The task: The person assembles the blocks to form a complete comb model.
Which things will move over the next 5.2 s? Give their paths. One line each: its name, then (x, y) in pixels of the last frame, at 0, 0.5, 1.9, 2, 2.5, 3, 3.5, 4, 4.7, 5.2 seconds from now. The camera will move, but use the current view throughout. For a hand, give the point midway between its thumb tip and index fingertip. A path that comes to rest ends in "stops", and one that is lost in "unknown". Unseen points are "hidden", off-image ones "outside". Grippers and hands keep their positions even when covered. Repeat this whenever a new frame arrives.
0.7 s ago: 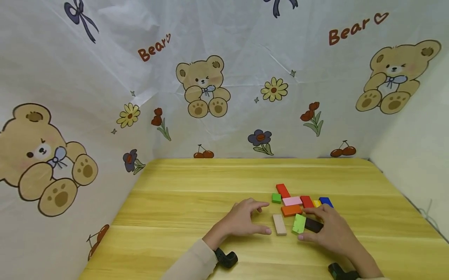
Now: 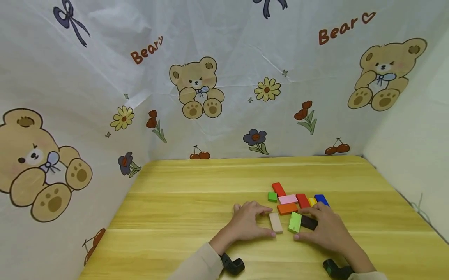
beige wooden block: (276, 222) (275, 222) (258, 200) (253, 195) (237, 184) (227, 180) (224, 180) (223, 182) (226, 184) (227, 187)
lime green block: (295, 222) (294, 222) (283, 211) (279, 207) (258, 202) (239, 202) (231, 203) (227, 205) (229, 201) (229, 201)
left hand: (279, 224) (279, 224) (261, 202) (257, 197) (239, 186) (229, 181) (226, 181) (225, 182) (228, 184) (228, 187)
right hand: (298, 226) (298, 227) (287, 215) (283, 212) (261, 206) (242, 207) (233, 206) (230, 208) (232, 203) (232, 201)

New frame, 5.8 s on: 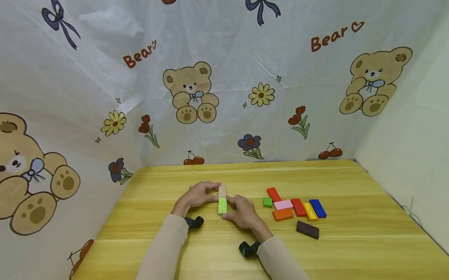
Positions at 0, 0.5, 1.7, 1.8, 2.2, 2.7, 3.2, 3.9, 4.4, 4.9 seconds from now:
left hand: (222, 191) (220, 189) (221, 197) (222, 197) (225, 200) stops
right hand: (226, 206) (226, 206) (234, 199) (238, 198) (257, 197) (282, 204) (306, 211) (306, 207) (302, 207) (301, 208)

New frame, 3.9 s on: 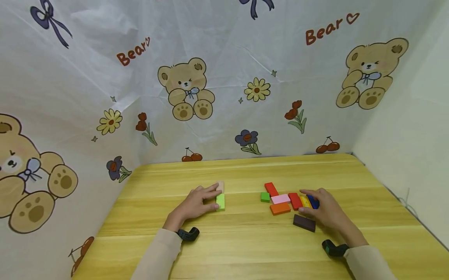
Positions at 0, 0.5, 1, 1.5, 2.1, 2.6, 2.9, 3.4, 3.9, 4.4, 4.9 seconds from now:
red rectangular block: (295, 201) (295, 201) (295, 201) (294, 201) (294, 197) (286, 195) (276, 195) (262, 195) (245, 196) (231, 202) (225, 210)
right hand: (303, 201) (299, 202) (298, 203) (298, 203) (297, 199) (290, 196) (280, 195) (265, 195) (247, 197) (233, 203) (228, 210)

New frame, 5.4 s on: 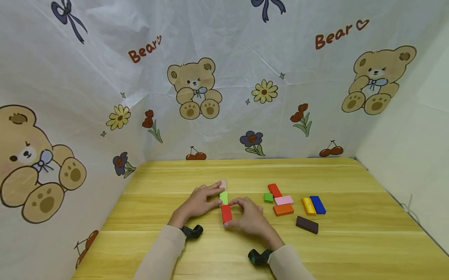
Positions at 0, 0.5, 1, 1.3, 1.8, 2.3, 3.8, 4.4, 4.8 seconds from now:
right hand: (228, 216) (226, 217) (226, 216) (226, 215) (226, 215) (227, 213) (271, 196) stops

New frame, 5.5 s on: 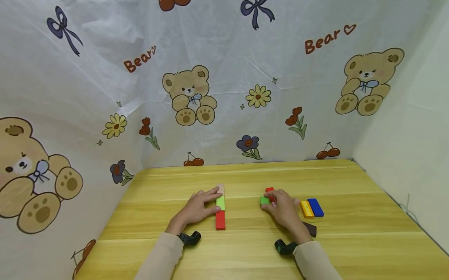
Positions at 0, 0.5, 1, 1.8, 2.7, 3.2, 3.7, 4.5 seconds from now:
small green square block: (265, 201) (262, 198) (258, 195) (237, 206) (221, 226) (221, 231) stops
right hand: (266, 202) (264, 199) (259, 197) (238, 209) (221, 230) (222, 234) stops

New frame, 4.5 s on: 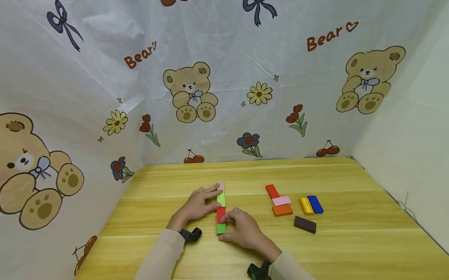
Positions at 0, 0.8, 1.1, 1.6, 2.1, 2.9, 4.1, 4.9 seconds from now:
right hand: (222, 233) (235, 213) (252, 204) (288, 201) (310, 202) (309, 205) (308, 206) (309, 201)

